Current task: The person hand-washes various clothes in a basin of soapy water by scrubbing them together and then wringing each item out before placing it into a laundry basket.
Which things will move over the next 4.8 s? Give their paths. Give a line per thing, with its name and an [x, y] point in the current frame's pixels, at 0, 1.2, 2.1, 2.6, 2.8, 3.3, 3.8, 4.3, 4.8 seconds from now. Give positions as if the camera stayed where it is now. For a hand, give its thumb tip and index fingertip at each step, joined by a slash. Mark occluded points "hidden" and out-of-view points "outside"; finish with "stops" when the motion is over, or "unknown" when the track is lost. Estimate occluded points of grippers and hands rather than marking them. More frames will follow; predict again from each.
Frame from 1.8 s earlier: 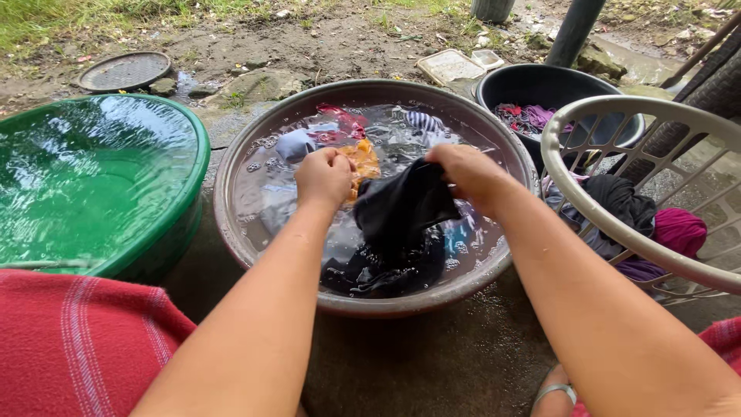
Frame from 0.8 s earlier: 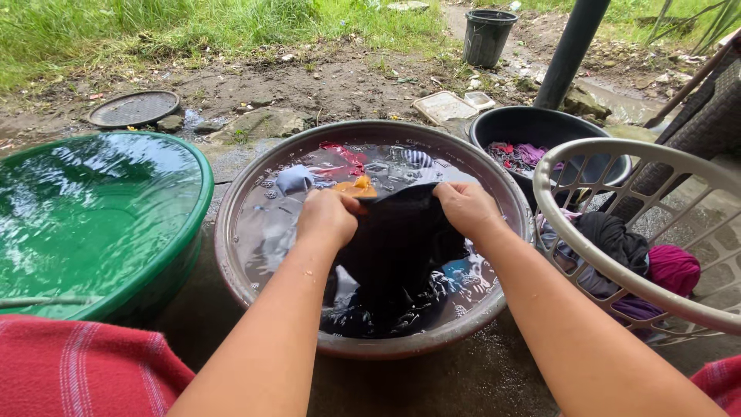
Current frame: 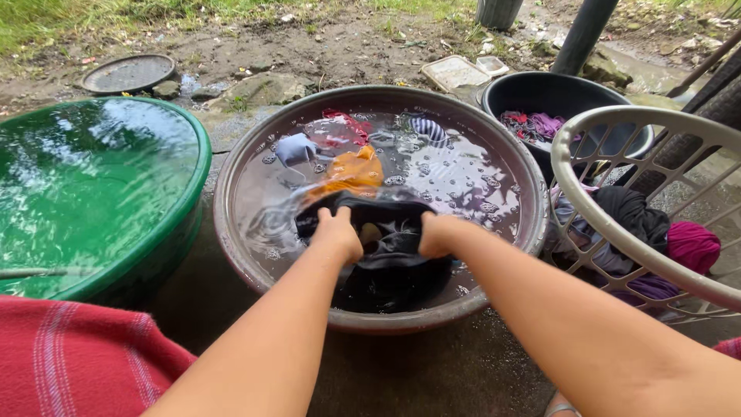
black garment: [382, 241] [388, 270] [402, 192] [394, 251] [371, 171] [373, 234] [384, 268] [409, 132] [404, 188]
left hand: [349, 254]/[341, 211] [335, 276]/[333, 275] [399, 79]/[416, 78] [348, 263]/[337, 223] [383, 279]/[353, 223] [387, 181]/[370, 153] [343, 248]/[337, 217] [366, 193]/[372, 176] [337, 104]/[372, 123]
right hand: [432, 245]/[424, 215] [434, 262]/[434, 260] [398, 137]/[403, 107] [413, 216]/[412, 226] [417, 108]/[391, 120] [431, 209]/[442, 188] [399, 273]/[400, 244] [464, 114]/[445, 99] [469, 176]/[374, 188]

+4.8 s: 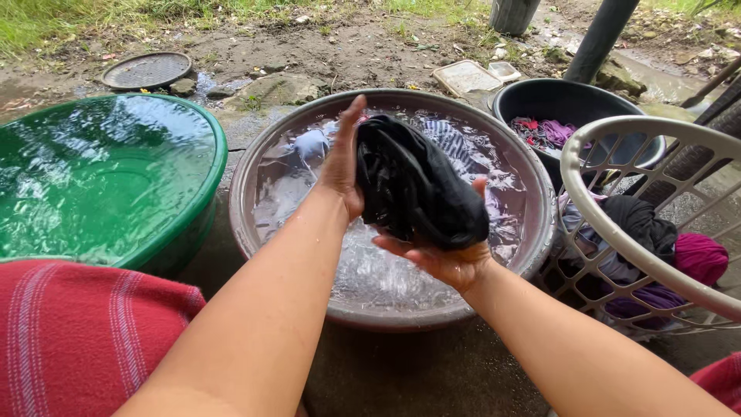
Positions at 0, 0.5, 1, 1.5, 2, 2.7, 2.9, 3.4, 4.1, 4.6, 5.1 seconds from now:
black garment: [417, 188] [391, 216] [402, 195] [408, 193] [410, 205] [612, 156] [631, 216] hidden hidden hidden hidden
light blue jersey with navy trim: hidden hidden hidden hidden hidden hidden hidden [397, 261] [361, 245] [386, 229] [382, 208]
left hand: [356, 107]/[388, 125] [390, 156]/[391, 177] [400, 140]/[389, 139] [384, 159]/[419, 172] [400, 179]/[433, 190] [567, 105]/[569, 134] [574, 129]/[581, 140] [394, 178]/[397, 180] [326, 223]/[328, 226] [369, 284]/[345, 230] [345, 170]/[370, 168]
right hand: [481, 178]/[390, 187] [367, 251]/[376, 226] [425, 186]/[391, 212] [441, 144]/[446, 165] [423, 157]/[430, 157] [695, 122]/[675, 128] [714, 161]/[683, 171] [468, 187]/[460, 191] [389, 282]/[390, 256] [416, 198]/[410, 192] [431, 180]/[409, 217]

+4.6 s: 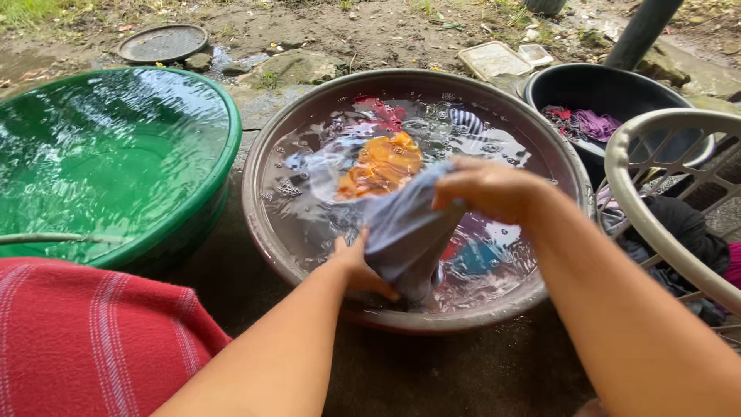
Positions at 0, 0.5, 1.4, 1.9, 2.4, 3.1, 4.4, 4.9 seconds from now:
light blue jersey with navy trim: [408, 234] [405, 213] [424, 235] [462, 218] [426, 226] [422, 246] [384, 237] [393, 243]
left hand: [386, 289]/[362, 229] [368, 169]/[394, 168] [394, 189]/[420, 190] [437, 153]/[457, 167] [412, 167]/[401, 190] [361, 224]/[319, 213] [447, 209]/[440, 208] [393, 179]/[380, 175]
right hand: [443, 203]/[437, 196] [461, 184]/[433, 220] [449, 186]/[425, 177] [512, 175]/[448, 180] [433, 184]/[435, 190] [498, 218]/[510, 203] [452, 187]/[436, 168] [465, 228]/[467, 218]

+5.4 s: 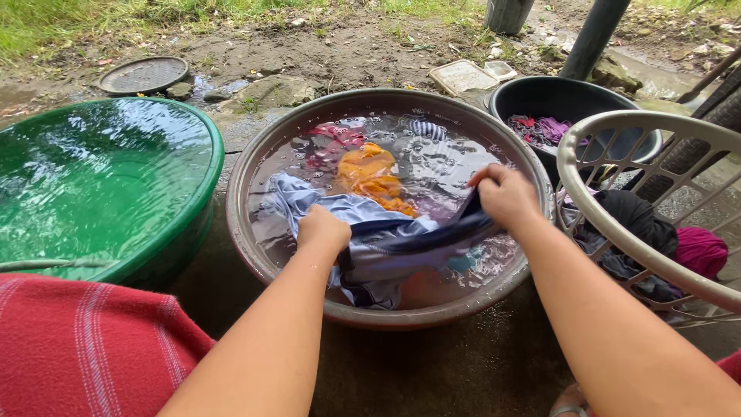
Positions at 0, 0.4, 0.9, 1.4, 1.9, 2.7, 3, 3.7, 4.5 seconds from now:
light blue jersey with navy trim: [376, 241] [366, 236] [373, 239] [347, 233] [350, 241] [406, 231] [410, 213] [361, 234] [403, 158]
left hand: [344, 225]/[326, 227] [379, 244]/[364, 255] [346, 221]/[340, 233] [364, 214]/[363, 218] [367, 261]/[364, 267] [355, 158]/[363, 158] [400, 97]/[406, 97] [373, 293]/[370, 256] [395, 254]/[374, 209]
right hand: [485, 183]/[472, 182] [419, 251]/[415, 253] [466, 253]/[452, 240] [406, 272]/[403, 221] [415, 290]/[408, 267] [483, 190]/[475, 163] [462, 122]/[481, 70] [406, 288]/[405, 277] [487, 54]/[453, 55]

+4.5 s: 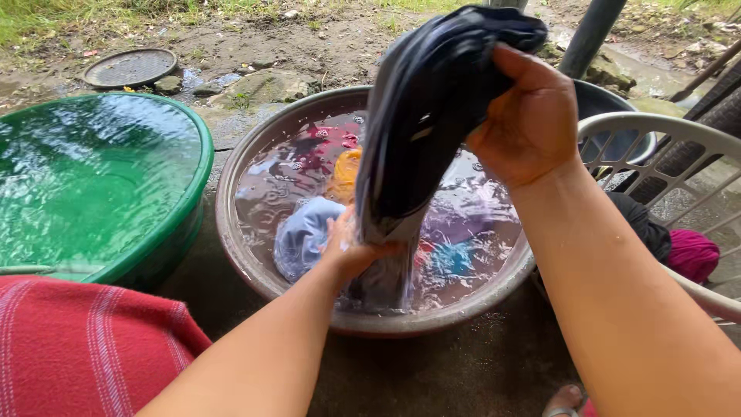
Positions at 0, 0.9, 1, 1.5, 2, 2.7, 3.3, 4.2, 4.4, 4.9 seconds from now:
light blue jersey with navy trim: [405, 162] [363, 259] [364, 255] [400, 140] [423, 219] [378, 219] [417, 208] [380, 229] [375, 248] [451, 196]
left hand: [395, 258]/[374, 212] [352, 222]/[350, 195] [337, 244]/[331, 199] [366, 197]/[368, 184] [381, 149]/[403, 144] [349, 166]/[357, 183] [353, 150]/[366, 161] [385, 170]/[370, 173] [392, 198]/[372, 190] [480, 163]/[418, 142]
right hand: [496, 58]/[460, 58] [414, 275]/[412, 253] [408, 246]/[407, 231] [471, 124]/[441, 105] [434, 203]/[390, 207] [365, 258]/[379, 231] [452, 192]/[394, 218] [363, 263]/[371, 249] [360, 287]/[386, 250] [438, 217]/[437, 223]

